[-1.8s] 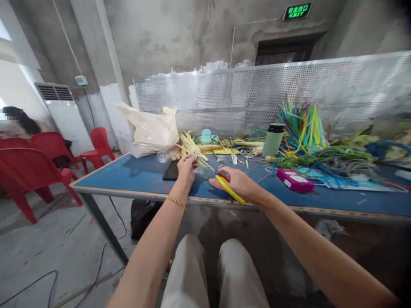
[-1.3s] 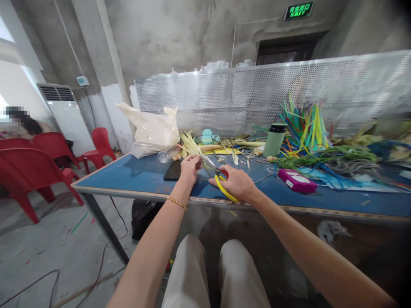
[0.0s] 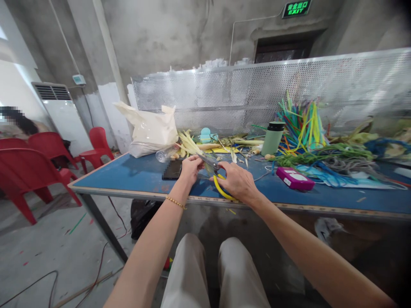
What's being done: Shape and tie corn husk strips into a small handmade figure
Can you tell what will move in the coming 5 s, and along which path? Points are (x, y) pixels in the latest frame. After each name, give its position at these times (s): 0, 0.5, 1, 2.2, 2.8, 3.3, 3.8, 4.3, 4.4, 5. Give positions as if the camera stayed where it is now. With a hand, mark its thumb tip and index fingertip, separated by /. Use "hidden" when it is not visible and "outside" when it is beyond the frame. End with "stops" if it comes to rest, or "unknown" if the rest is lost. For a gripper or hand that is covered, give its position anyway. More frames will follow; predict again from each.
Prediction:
scissors with yellow and red handles: (218, 172) (220, 170) (220, 170) (227, 170) (233, 170) (235, 171) (236, 172) stops
right hand: (213, 176)/(219, 167) (215, 175)/(220, 164) (215, 175)/(220, 164) (220, 172)/(224, 165) (223, 176)/(224, 170) (224, 177)/(225, 169) (226, 176)/(224, 170) stops

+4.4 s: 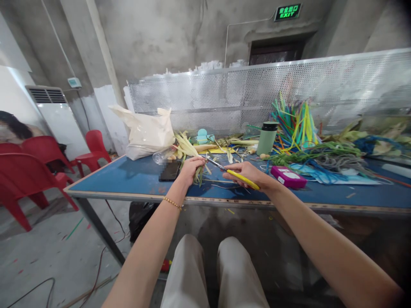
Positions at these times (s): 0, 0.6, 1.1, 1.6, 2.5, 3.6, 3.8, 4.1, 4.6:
scissors with yellow and red handles: (231, 171) (232, 172) (231, 172) (232, 171) (240, 166) (249, 170) stops
small corn husk figure: (200, 171) (199, 171) (199, 171) (199, 171) (205, 170) (207, 169) stops
right hand: (222, 177)/(220, 169) (222, 178)/(222, 169) (221, 177)/(221, 170) (222, 178)/(220, 171) (237, 168)/(238, 162) (212, 158)/(211, 160) (208, 164)/(210, 164) stops

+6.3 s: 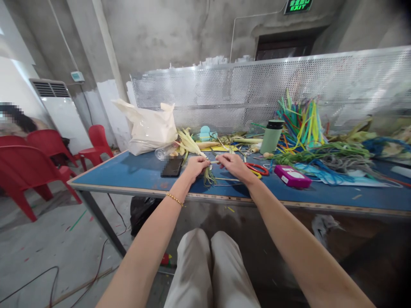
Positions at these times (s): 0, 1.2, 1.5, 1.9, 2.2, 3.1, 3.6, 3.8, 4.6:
scissors with yellow and red handles: (252, 169) (255, 160) (245, 160) (235, 164) (229, 165) (230, 166) (225, 156) (221, 161) (233, 167)
small corn husk figure: (209, 171) (204, 168) (202, 165) (200, 160) (205, 163) (206, 164) (209, 169) (207, 171) (204, 166)
left hand: (213, 162)/(207, 167) (210, 158)/(206, 160) (207, 154)/(203, 156) (202, 150)/(199, 151) (208, 153)/(205, 155) (209, 154)/(206, 155) (217, 165)/(213, 154) (219, 166)/(214, 157) (211, 158)/(208, 160)
right hand: (217, 158)/(217, 163) (255, 165)/(249, 156) (236, 165)/(237, 158) (223, 170)/(228, 164) (218, 170)/(222, 166) (219, 169)/(224, 166) (217, 161)/(219, 151) (213, 165)/(215, 154) (219, 170)/(225, 166)

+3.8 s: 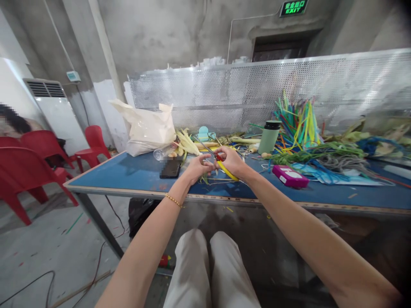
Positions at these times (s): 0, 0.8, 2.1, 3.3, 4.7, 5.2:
scissors with yellow and red handles: (220, 162) (232, 168) (242, 165) (258, 167) stops
left hand: (218, 167)/(213, 158) (211, 159)/(207, 161) (212, 162)/(209, 160) (214, 170)/(207, 168) (214, 156)/(212, 158) (215, 157)/(213, 158)
right hand: (212, 166)/(214, 155) (218, 171)/(224, 166) (234, 165)/(238, 161) (208, 163)/(214, 165) stops

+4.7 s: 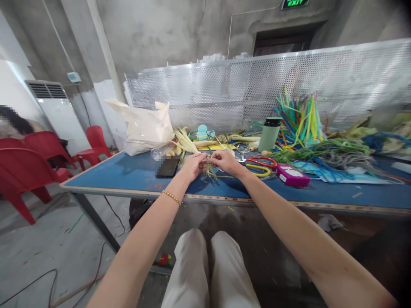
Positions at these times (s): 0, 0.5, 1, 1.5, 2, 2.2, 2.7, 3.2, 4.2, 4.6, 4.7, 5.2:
left hand: (210, 154)/(208, 157) (211, 155)/(209, 156) (211, 159)/(207, 159) (211, 159)/(207, 160) (213, 160)/(208, 159) (216, 165)/(212, 164) (213, 162)/(208, 163) (211, 159)/(206, 160) stops

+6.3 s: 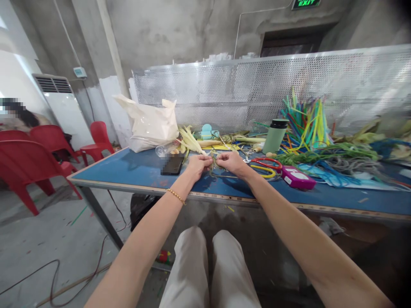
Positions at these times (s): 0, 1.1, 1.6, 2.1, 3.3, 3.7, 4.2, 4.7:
left hand: (219, 160)/(212, 162) (218, 165)/(211, 168) (221, 162)/(212, 165) (212, 159)/(208, 161) (211, 160)/(205, 161) (216, 159)/(208, 160) stops

